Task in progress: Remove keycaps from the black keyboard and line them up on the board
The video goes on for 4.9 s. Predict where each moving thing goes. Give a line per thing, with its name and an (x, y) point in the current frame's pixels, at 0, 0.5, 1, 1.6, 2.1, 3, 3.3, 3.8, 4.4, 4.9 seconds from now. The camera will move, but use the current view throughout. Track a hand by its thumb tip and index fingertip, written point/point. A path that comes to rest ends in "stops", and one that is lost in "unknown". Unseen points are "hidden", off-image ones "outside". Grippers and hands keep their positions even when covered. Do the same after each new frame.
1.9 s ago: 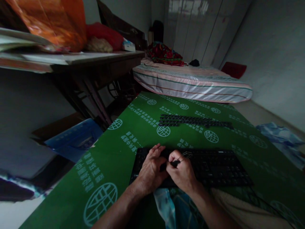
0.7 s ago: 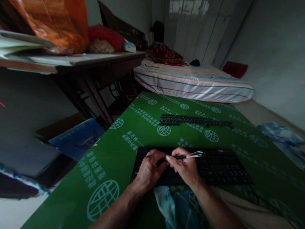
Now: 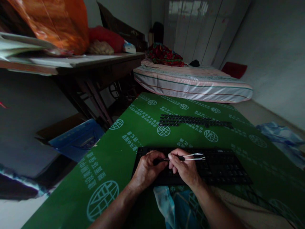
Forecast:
wire keycap puller with black handle: (181, 158) (181, 156) (177, 162) (174, 164) (174, 164) (190, 132) (190, 130) (188, 127) (188, 125) (188, 124)
black keycap: (165, 160) (163, 155) (164, 154) (163, 155) (163, 156) (183, 132) (183, 131) (182, 128) stops
left hand: (165, 162)/(166, 162) (165, 159)/(163, 153) (165, 158)/(163, 156) (165, 159)/(163, 156) (163, 157)/(162, 157) (165, 159)/(164, 158) (165, 160)/(165, 159) stops
right hand: (170, 156)/(170, 160) (172, 152)/(168, 148) (170, 156)/(164, 153) (166, 162)/(161, 155) (165, 162)/(159, 156) (185, 135)/(182, 132) (184, 133)/(181, 131) (183, 129)/(181, 127) (183, 128)/(180, 124) (182, 127)/(180, 124)

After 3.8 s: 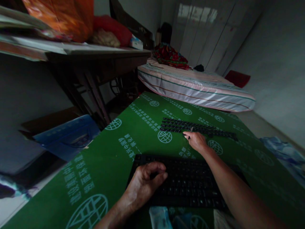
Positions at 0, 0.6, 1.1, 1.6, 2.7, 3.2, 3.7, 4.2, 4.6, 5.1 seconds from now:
wire keycap puller with black handle: (192, 135) (191, 132) (191, 132) (191, 131) (192, 131) (192, 130) (191, 131) (191, 131) (196, 136) (205, 153)
right hand: (186, 137)/(183, 133) (186, 134)/(183, 131) (185, 134)/(183, 130) (185, 133)/(183, 130) (185, 134)/(183, 129) (185, 134)/(183, 129) (185, 134)/(183, 130) (184, 134)/(183, 129) (188, 132)/(187, 127) (193, 150)/(193, 153)

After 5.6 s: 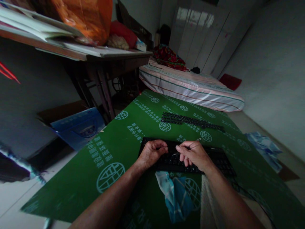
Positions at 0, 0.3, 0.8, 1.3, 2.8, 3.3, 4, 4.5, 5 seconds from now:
wire keycap puller with black handle: (187, 148) (182, 148) (177, 149) (177, 150) (184, 149) (188, 147) (180, 154) (178, 153) (188, 135)
black keycap: hidden hidden hidden hidden hidden (171, 146) (169, 145) (169, 146) (183, 129)
left hand: (168, 149)/(168, 150) (168, 150)/(169, 150) (168, 150)/(168, 151) (167, 154)/(171, 153) (172, 153)/(174, 155) (170, 148)/(170, 146) stops
right hand: (176, 147)/(178, 154) (172, 148)/(176, 155) (168, 150)/(172, 155) (171, 150)/(174, 150) (175, 147)/(177, 149) (180, 142)/(175, 141) (173, 150)/(167, 146) (170, 151)/(164, 147) (183, 132)/(181, 129)

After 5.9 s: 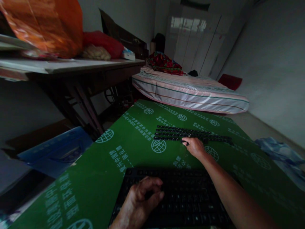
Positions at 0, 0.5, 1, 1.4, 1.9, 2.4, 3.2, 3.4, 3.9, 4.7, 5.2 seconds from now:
wire keycap puller with black handle: (189, 143) (188, 141) (187, 141) (188, 141) (187, 141) (187, 141) (199, 146) (208, 155) (214, 188) (185, 190) (181, 190)
left hand: (162, 193)/(162, 188) (162, 194)/(163, 188) (162, 194)/(164, 188) (163, 194)/(163, 189) (162, 194)/(163, 189) (163, 194)/(164, 189) (163, 193)/(164, 187) (164, 195)/(164, 188) (166, 197)/(166, 189) (166, 198)/(168, 191) (167, 199)/(168, 193)
right hand: (184, 143)/(181, 140) (184, 141)/(181, 138) (184, 141)/(181, 137) (184, 141)/(181, 137) (184, 141)/(181, 137) (184, 141)/(181, 137) (193, 142)/(191, 138) (199, 149)/(194, 148) (197, 187)/(201, 188) (172, 189)/(178, 202) (171, 190)/(177, 202)

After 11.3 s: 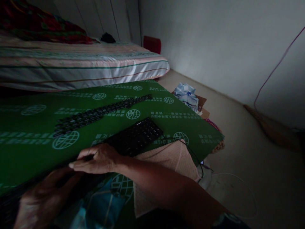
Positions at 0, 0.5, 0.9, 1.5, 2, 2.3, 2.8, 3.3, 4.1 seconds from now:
wire keycap puller with black handle: (87, 158) (87, 158) (89, 155) (88, 165) (83, 178) (84, 175) (113, 123) stops
black keycap: hidden hidden hidden (69, 171) (60, 180) (63, 179) (106, 125) stops
right hand: (69, 169)/(77, 169) (70, 168)/(76, 168) (70, 164)/(76, 166) (72, 168)/(60, 167) (66, 186)/(56, 186) (71, 180)/(60, 181) (108, 127)/(106, 125) (108, 127)/(105, 125) (109, 125)/(108, 126)

